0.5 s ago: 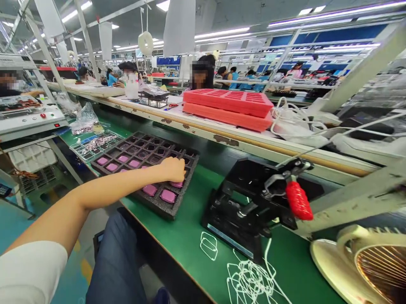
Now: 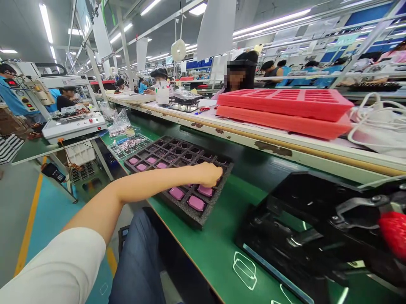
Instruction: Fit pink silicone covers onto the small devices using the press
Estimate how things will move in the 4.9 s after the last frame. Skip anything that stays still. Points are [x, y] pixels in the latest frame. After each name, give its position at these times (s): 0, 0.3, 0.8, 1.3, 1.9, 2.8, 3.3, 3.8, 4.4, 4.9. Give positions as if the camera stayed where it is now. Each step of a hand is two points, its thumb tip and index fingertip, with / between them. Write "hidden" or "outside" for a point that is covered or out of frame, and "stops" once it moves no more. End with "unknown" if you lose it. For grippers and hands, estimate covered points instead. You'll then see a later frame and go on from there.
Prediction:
small pink device: hidden [206, 178] outside outside [229, 289] hidden hidden hidden outside outside
left hand: [218, 184]/[222, 177] [208, 177]/[219, 172] outside/[254, 289] outside/[257, 298] [226, 286]/[233, 272] unknown

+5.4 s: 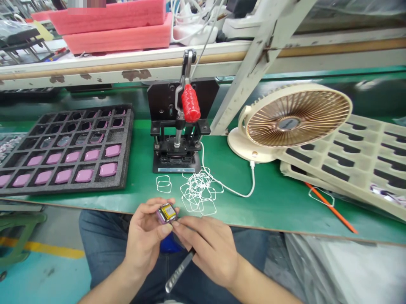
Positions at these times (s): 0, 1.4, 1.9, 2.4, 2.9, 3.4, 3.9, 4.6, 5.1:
black tweezers: [181, 268] outside outside [304, 295] [234, 240] [227, 279] [218, 282] [198, 278] [194, 263]
small pink device: [167, 213] hidden hidden hidden [202, 250] [194, 238] [192, 239] [188, 233] [188, 242]
pink device cover: hidden hidden hidden [275, 267] [207, 236] [201, 240] [196, 239] [190, 233] [189, 240]
right hand: [185, 232]/[174, 224] outside outside [282, 268]/[276, 256] [217, 241]/[204, 235] [208, 253]/[205, 245] [204, 251]/[198, 243] [210, 253]/[190, 234] [190, 249]/[189, 249]

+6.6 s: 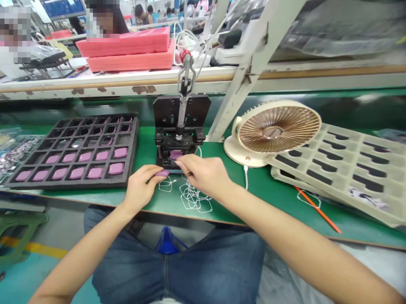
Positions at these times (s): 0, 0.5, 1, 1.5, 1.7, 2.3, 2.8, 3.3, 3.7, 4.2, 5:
toggle press lever with red handle: [185, 56] [185, 56] [185, 56] [185, 56] [185, 56] [183, 86] [182, 116] [186, 115] stops
black tweezers: [189, 174] [162, 160] [141, 149] [122, 139] [128, 140] [152, 144] [189, 151] [218, 201] [209, 212] [186, 230] [195, 229]
small pink device: [176, 155] [190, 160] [121, 143] stops
small pink device: [162, 173] [174, 156] hidden hidden hidden [172, 157] hidden hidden hidden hidden hidden
small pink device: hidden hidden hidden hidden hidden hidden hidden [109, 137] [108, 160] [151, 213] [153, 206]
pink device cover: [162, 173] [174, 156] hidden hidden hidden [172, 157] hidden hidden hidden hidden hidden
thin white ring: hidden hidden hidden hidden hidden hidden hidden hidden hidden [158, 213] [172, 206]
left hand: [163, 174]/[166, 170] [173, 158]/[176, 155] unknown
right hand: [181, 159]/[180, 160] [198, 167]/[188, 156] [124, 149]/[120, 141] [117, 141]/[123, 145] [120, 118]/[136, 136] unknown

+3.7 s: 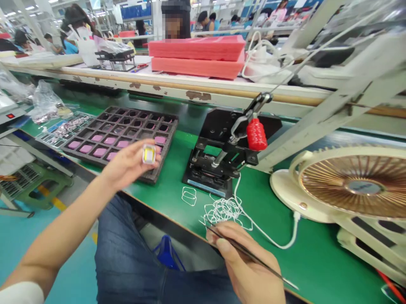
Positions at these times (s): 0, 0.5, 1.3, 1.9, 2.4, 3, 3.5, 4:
black tweezers: [249, 253] [215, 260] [228, 266] [331, 268] outside outside [221, 280] [207, 271]
small pink device: [149, 155] [178, 223] [178, 215] [181, 220] [189, 229] [198, 240] [200, 222] [197, 221]
thin white ring: hidden [178, 224] [195, 223] [200, 200] stops
left hand: [148, 152]/[155, 142] [174, 221]/[183, 206] [174, 213]/[180, 202] [183, 214]/[183, 207] unknown
right hand: [217, 240]/[216, 230] [190, 236]/[186, 228] [205, 237]/[206, 230] [306, 249]/[281, 240] outside outside [209, 245]/[205, 240] [202, 240]/[200, 236]

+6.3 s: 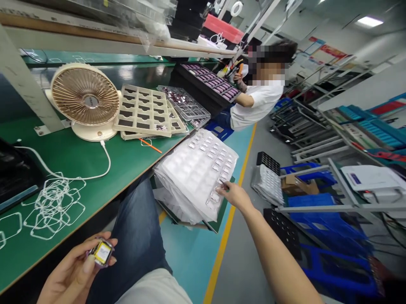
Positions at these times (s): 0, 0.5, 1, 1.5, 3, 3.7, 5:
black tweezers: [225, 186] [121, 232] [38, 290] [53, 284] [49, 261] hidden [7, 223]
small pink device: [102, 253] [55, 262] outside outside [6, 287] outside outside
pink device cover: [220, 186] [92, 229] outside outside [8, 285] outside outside
left hand: [93, 251]/[95, 237] [57, 272]/[51, 248] outside outside [5, 298]/outside outside/[2, 202] outside/[3, 175]
right hand: [218, 188]/[224, 190] [102, 228]/[100, 228] [16, 287]/outside [21, 290]/outside [2, 286]/[40, 279] unknown

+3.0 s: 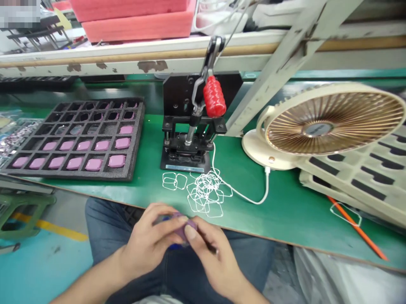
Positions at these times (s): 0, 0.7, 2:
toggle press lever with red handle: [214, 97] [224, 88] outside
black tweezers: [208, 243] [226, 117] [217, 199]
small pink device: [183, 228] [185, 171] [191, 151]
pink device cover: [184, 228] [185, 171] [191, 151]
left hand: [176, 231]/[185, 218] [188, 171]/[191, 169] [185, 158]/[194, 152]
right hand: [184, 226]/[192, 244] [205, 70]/[202, 52] [188, 183]/[185, 166]

